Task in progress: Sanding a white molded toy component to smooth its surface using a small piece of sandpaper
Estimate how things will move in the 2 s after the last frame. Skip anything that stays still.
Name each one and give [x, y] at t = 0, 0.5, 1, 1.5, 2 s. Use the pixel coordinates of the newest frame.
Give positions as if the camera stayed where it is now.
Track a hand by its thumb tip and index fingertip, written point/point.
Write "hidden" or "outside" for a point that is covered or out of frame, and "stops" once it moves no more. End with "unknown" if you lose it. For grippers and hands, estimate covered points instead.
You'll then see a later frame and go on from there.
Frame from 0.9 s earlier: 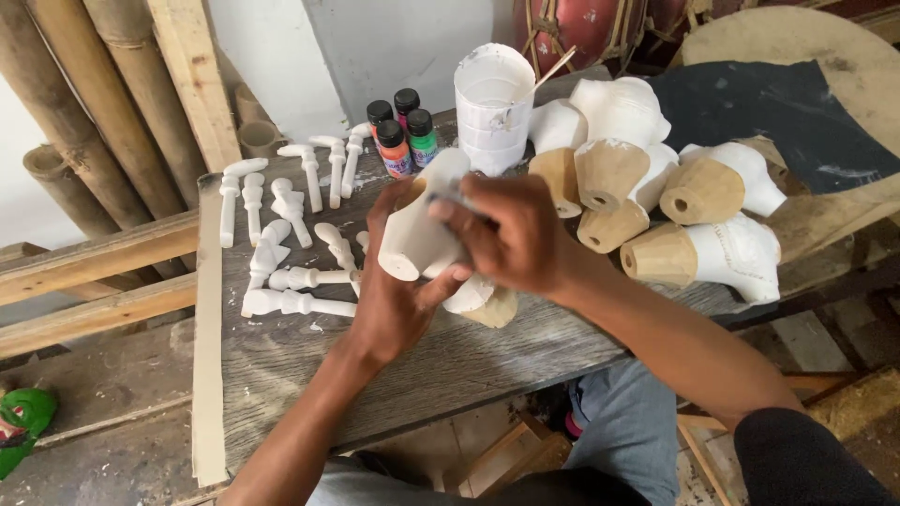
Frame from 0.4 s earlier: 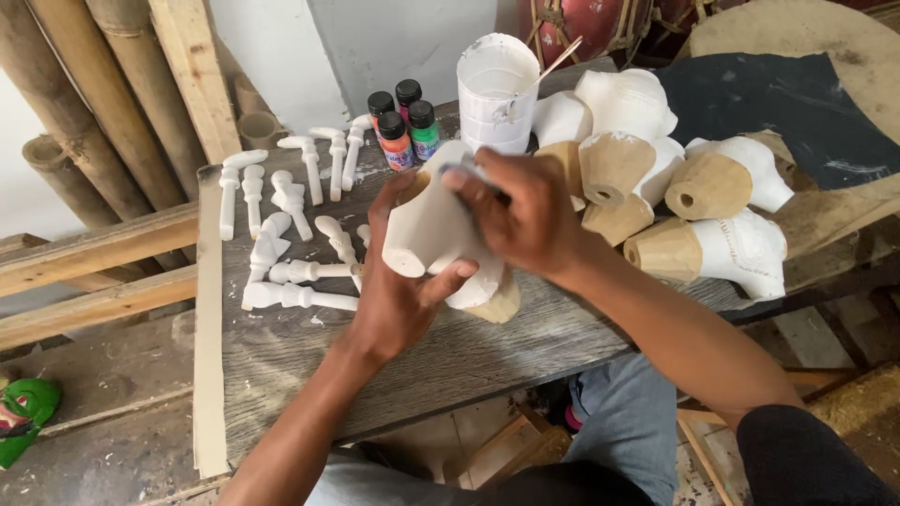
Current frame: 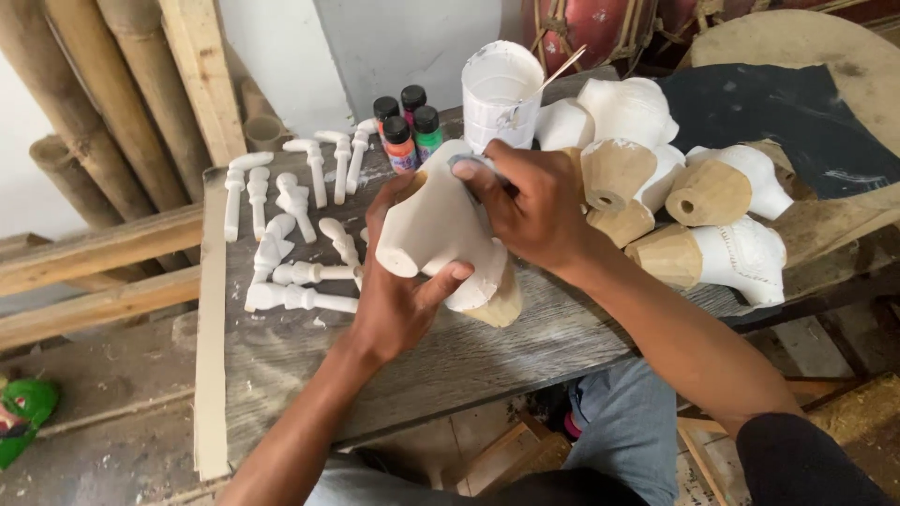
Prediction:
small folded piece of gray sandpaper: [467, 164] [455, 177] [445, 207] [445, 210] [469, 167]
left hand: [466, 267]/[393, 174] [465, 259]/[395, 172] [458, 250]/[396, 174] [463, 257]/[405, 180] [468, 264]/[408, 187]
right hand: [467, 160]/[495, 194] [452, 178]/[467, 209] [428, 215]/[461, 235] [431, 217]/[456, 239] [457, 170]/[489, 204]

